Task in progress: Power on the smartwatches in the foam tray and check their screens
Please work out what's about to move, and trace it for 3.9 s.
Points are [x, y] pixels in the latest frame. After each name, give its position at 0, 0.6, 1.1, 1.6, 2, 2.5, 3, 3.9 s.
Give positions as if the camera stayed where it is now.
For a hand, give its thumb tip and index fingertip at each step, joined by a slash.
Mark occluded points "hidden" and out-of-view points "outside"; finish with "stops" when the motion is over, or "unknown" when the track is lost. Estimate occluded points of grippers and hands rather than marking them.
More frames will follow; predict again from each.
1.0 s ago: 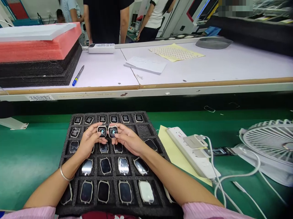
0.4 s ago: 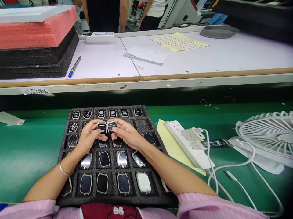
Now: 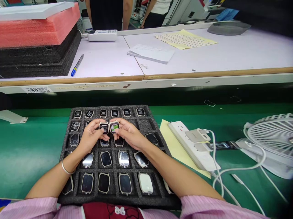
silver square smartwatch: [104, 128] [105, 128] [105, 129] [104, 128] [104, 126] [106, 134] [110, 161] [98, 119]
silver square smartwatch: [114, 127] [115, 127] [116, 128] [115, 128] [115, 126] [162, 181] [192, 214] [118, 118]
right hand: [113, 131]/[110, 122] [114, 126]/[112, 122] [112, 129]/[112, 123] [113, 130]/[111, 123] [113, 131]/[111, 122] [160, 215]/[153, 171] outside/[146, 181] [123, 111]/[116, 108]

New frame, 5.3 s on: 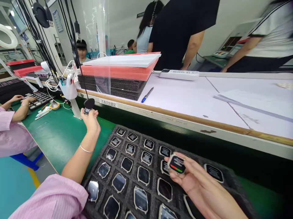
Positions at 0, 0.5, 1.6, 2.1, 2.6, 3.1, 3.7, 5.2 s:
silver square smartwatch: [87, 111] [160, 145] [161, 149] [165, 157] [166, 158] [165, 156] [226, 59] [187, 130]
silver square smartwatch: [177, 164] [182, 164] [186, 163] [186, 165] [185, 166] [186, 164] outside [229, 140]
left hand: [95, 111]/[85, 108] [167, 158]/[161, 134] [169, 160]/[162, 141] [168, 161]/[164, 147] [169, 161]/[165, 149] [165, 162]/[165, 148] [233, 83]/[245, 30] [193, 143]/[194, 114]
right hand: [183, 159]/[174, 153] [181, 165]/[177, 152] [186, 170]/[182, 151] [183, 169]/[179, 154] [180, 169]/[179, 155] [179, 168]/[178, 154] unknown

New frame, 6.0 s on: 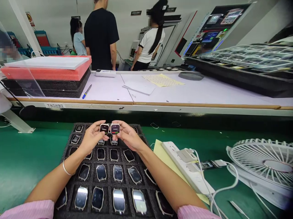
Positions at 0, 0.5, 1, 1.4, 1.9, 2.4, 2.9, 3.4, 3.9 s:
silver square smartwatch: [104, 128] [105, 132] [104, 133] [104, 134] [105, 133] [105, 133] [104, 133] [104, 135] [114, 136]
silver square smartwatch: [115, 128] [115, 132] [114, 133] [114, 134] [155, 175] [117, 132] [117, 133] [117, 134] [126, 132]
left hand: [107, 132]/[105, 122] [107, 133]/[106, 125] [107, 132]/[105, 127] [106, 134]/[105, 128] [68, 181]/[81, 164] [104, 128]/[105, 125] [104, 129]/[105, 126] [106, 132]/[105, 128] [119, 142]/[116, 131]
right hand: [115, 135]/[113, 123] [115, 135]/[113, 126] [115, 138]/[112, 127] [116, 138]/[113, 128] [154, 146]/[140, 159] [120, 128]/[116, 126] [115, 135]/[114, 127] [114, 134]/[114, 130] [126, 140]/[124, 125]

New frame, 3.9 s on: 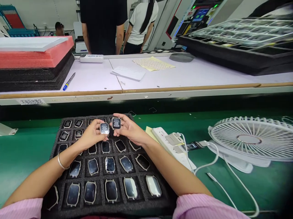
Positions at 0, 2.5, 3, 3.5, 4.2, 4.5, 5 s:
silver square smartwatch: [104, 128] [118, 131] stops
silver square smartwatch: [116, 123] [131, 130] stops
silver square smartwatch: [62, 149] [62, 149] [62, 149] [62, 149] [62, 148] [74, 126] [86, 128]
silver square smartwatch: [79, 148] [79, 148] [79, 148] [79, 148] [79, 152] [90, 131] [95, 131]
white desk fan: [250, 141] [260, 136] [209, 139] stops
right hand: [116, 132]/[114, 116] [243, 148]/[287, 142] outside [146, 143]/[140, 128] [79, 153]/[80, 149] [85, 134]/[86, 129] [96, 133]/[93, 124]

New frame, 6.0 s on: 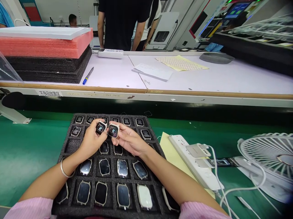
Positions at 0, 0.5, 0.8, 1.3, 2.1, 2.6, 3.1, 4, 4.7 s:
right hand: [118, 133]/[110, 123] [118, 133]/[110, 123] [118, 134]/[110, 124] [118, 133]/[110, 124] [119, 132]/[111, 123] [119, 132]/[111, 123] [119, 132]/[111, 123] [119, 126]/[114, 120] [117, 132]/[114, 123]

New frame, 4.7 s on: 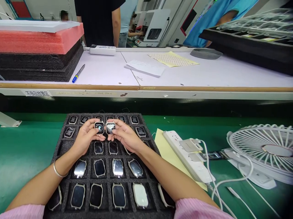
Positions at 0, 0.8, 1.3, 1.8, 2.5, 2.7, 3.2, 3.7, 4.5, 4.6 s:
silver square smartwatch: [99, 128] [100, 129] [102, 130] [102, 131] [101, 130] [101, 129] [129, 217] [102, 187] [100, 122] [101, 122]
silver square smartwatch: [110, 128] [111, 129] [112, 129] [113, 129] [111, 129] [112, 129] [120, 137] [119, 130] [118, 123] [119, 123]
right hand: [111, 131]/[108, 122] [109, 133]/[107, 123] [111, 127]/[109, 124] [109, 130]/[109, 124] [110, 131]/[108, 124] [110, 133]/[109, 123] [122, 154]/[114, 125] unknown

